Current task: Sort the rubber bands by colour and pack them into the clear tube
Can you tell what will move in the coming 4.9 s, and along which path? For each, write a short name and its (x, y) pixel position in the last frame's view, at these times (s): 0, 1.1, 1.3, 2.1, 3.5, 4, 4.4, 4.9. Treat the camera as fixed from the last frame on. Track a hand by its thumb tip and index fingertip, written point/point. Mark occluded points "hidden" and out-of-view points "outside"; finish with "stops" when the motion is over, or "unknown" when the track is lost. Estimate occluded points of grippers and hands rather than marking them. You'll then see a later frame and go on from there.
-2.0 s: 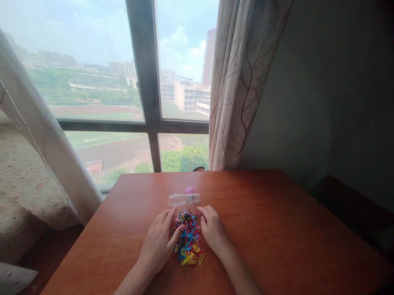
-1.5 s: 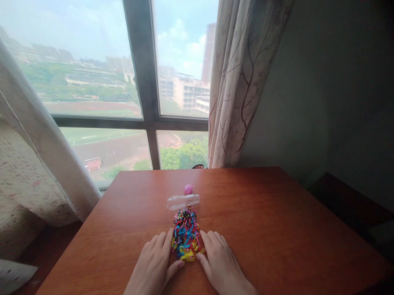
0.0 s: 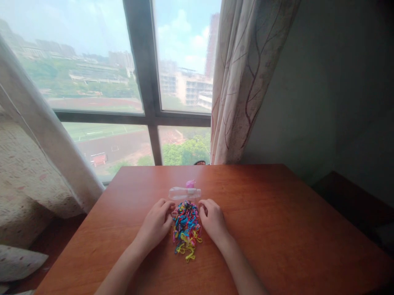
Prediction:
yellow rubber band: hidden hidden hidden hidden (203, 237) (204, 236) (215, 208) (212, 204)
left hand: (170, 213)/(176, 211) (172, 238)/(173, 245) (180, 255)/(180, 258) (177, 245)/(181, 250) (177, 244)/(182, 248) (176, 243)/(184, 245) (176, 244)/(184, 246) (177, 242)/(186, 240)
right hand: (204, 208)/(197, 207) (202, 257)/(202, 259) (196, 256)/(196, 258) (204, 229)/(200, 231) (210, 229)/(206, 231) (211, 237)/(209, 241) (219, 211)/(217, 214) (217, 209)/(215, 212)

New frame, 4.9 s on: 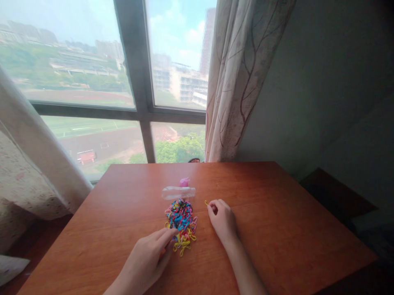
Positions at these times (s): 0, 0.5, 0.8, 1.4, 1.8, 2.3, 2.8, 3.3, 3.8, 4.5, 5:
yellow rubber band: hidden hidden hidden hidden hidden hidden (196, 229) (199, 201) stops
yellow rubber band: hidden hidden hidden hidden hidden hidden hidden hidden (189, 240) (206, 203) (207, 203)
left hand: (171, 242)/(180, 239) (171, 243)/(180, 241) (171, 249)/(175, 255) (176, 252)/(179, 260) (172, 247)/(178, 252) (174, 248)/(180, 252) (174, 248)/(183, 250) (174, 248)/(183, 246) (178, 244)/(181, 247) (178, 245)/(182, 249) (176, 247)/(180, 252)
right hand: (211, 206)/(209, 210) (211, 206)/(210, 210) (211, 211)/(208, 213) (203, 226)/(201, 230) (199, 244)/(199, 241) (198, 244)/(196, 242) (201, 227)/(200, 231) (201, 224)/(200, 227) (193, 239)/(194, 243) (210, 205)/(209, 208) (204, 203)/(200, 202)

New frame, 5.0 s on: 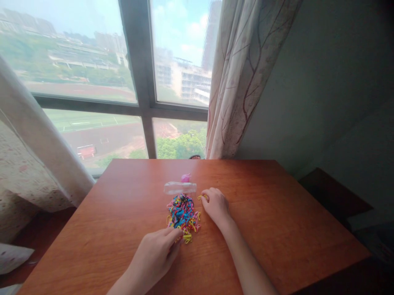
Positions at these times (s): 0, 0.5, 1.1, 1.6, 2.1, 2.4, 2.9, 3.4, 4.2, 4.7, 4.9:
red rubber band: hidden hidden hidden hidden (194, 236) (196, 234) (212, 218) stops
left hand: (177, 239)/(182, 243) (176, 240)/(181, 245) (177, 239)/(184, 241) (187, 236)/(190, 240) (189, 240)/(190, 244) (190, 239)/(191, 244) (184, 237)/(187, 239) (177, 237)/(181, 237) (167, 243)/(174, 240) (168, 241)/(173, 243) (168, 241)/(172, 243)
right hand: (205, 198)/(201, 198) (212, 197)/(210, 199) (208, 217)/(204, 217) (200, 234)/(198, 232) (195, 239)/(194, 241) (199, 236)/(198, 240) (215, 218)/(213, 223) (217, 217)/(216, 222) (202, 220)/(197, 218) (207, 228)/(201, 227) (207, 228)/(201, 227)

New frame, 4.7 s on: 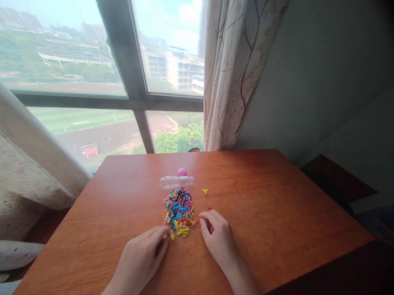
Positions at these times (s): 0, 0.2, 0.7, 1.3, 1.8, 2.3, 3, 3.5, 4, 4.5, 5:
yellow rubber band: hidden hidden hidden hidden (186, 224) (203, 192) (205, 190) hidden hidden hidden hidden
yellow rubber band: hidden hidden hidden hidden hidden (194, 220) (205, 208) (206, 193) (205, 192) (204, 191) hidden
left hand: (164, 236)/(169, 238) (164, 236)/(169, 237) (166, 235)/(169, 236) (164, 235)/(169, 234) (181, 228)/(183, 231) (195, 195)/(196, 199) (190, 198)/(191, 201) (171, 228)/(174, 229) (170, 232)/(173, 235) (166, 235)/(173, 235) (170, 237)/(176, 238)
right hand: (204, 221)/(198, 220) (204, 221)/(198, 221) (204, 221)/(198, 222) (204, 221)/(198, 221) (191, 231)/(188, 231) (200, 224)/(196, 227) (208, 214)/(205, 216) (210, 196)/(208, 199) (210, 194)/(209, 197) (207, 205)/(205, 208) (201, 226)/(198, 231)

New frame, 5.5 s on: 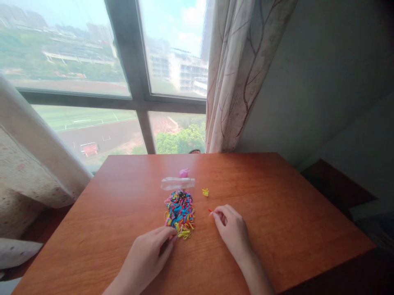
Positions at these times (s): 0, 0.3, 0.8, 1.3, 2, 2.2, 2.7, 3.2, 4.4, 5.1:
yellow rubber band: hidden hidden hidden (182, 235) (196, 206) (206, 193) (206, 192) hidden hidden hidden
yellow rubber band: hidden hidden hidden hidden hidden hidden hidden (187, 236) (206, 192) (206, 192)
left hand: (171, 239)/(175, 241) (171, 239)/(176, 242) (174, 239)/(177, 242) (173, 238)/(178, 241) (189, 207)/(191, 211) (200, 193)/(200, 197) (199, 189)/(199, 191) (178, 225)/(180, 225) (171, 236)/(178, 238) (173, 239)/(178, 244)
right hand: (216, 213)/(214, 218) (214, 210)/(212, 214) (202, 223)/(199, 227) (196, 235)/(192, 240) (195, 234)/(192, 239) (195, 235)/(192, 238) (196, 234)/(192, 238) (194, 240)/(193, 244) (212, 191)/(211, 196) (201, 224)/(199, 231)

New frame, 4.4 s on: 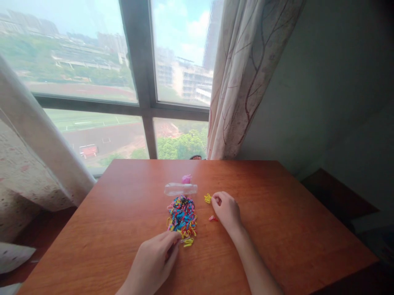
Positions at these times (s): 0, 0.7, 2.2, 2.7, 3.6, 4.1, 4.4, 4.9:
yellow rubber band: hidden (186, 242) (210, 198) (210, 198) hidden hidden hidden hidden
yellow rubber band: hidden hidden (189, 243) (190, 243) (210, 200) (210, 199) hidden hidden
orange-red rubber band: hidden hidden hidden hidden hidden hidden (190, 241) (212, 224)
left hand: (174, 243)/(181, 245) (176, 246)/(181, 251) (205, 196)/(204, 198) (196, 199)/(197, 202) (178, 247)/(183, 252) (177, 246)/(183, 252) (177, 248)/(184, 251) (177, 248)/(182, 255)
right hand: (215, 198)/(213, 202) (204, 231)/(202, 238) (198, 242)/(194, 245) (199, 240)/(197, 244) (214, 201)/(213, 204) (208, 227)/(205, 230) (194, 247)/(193, 247) (214, 226)/(210, 229)

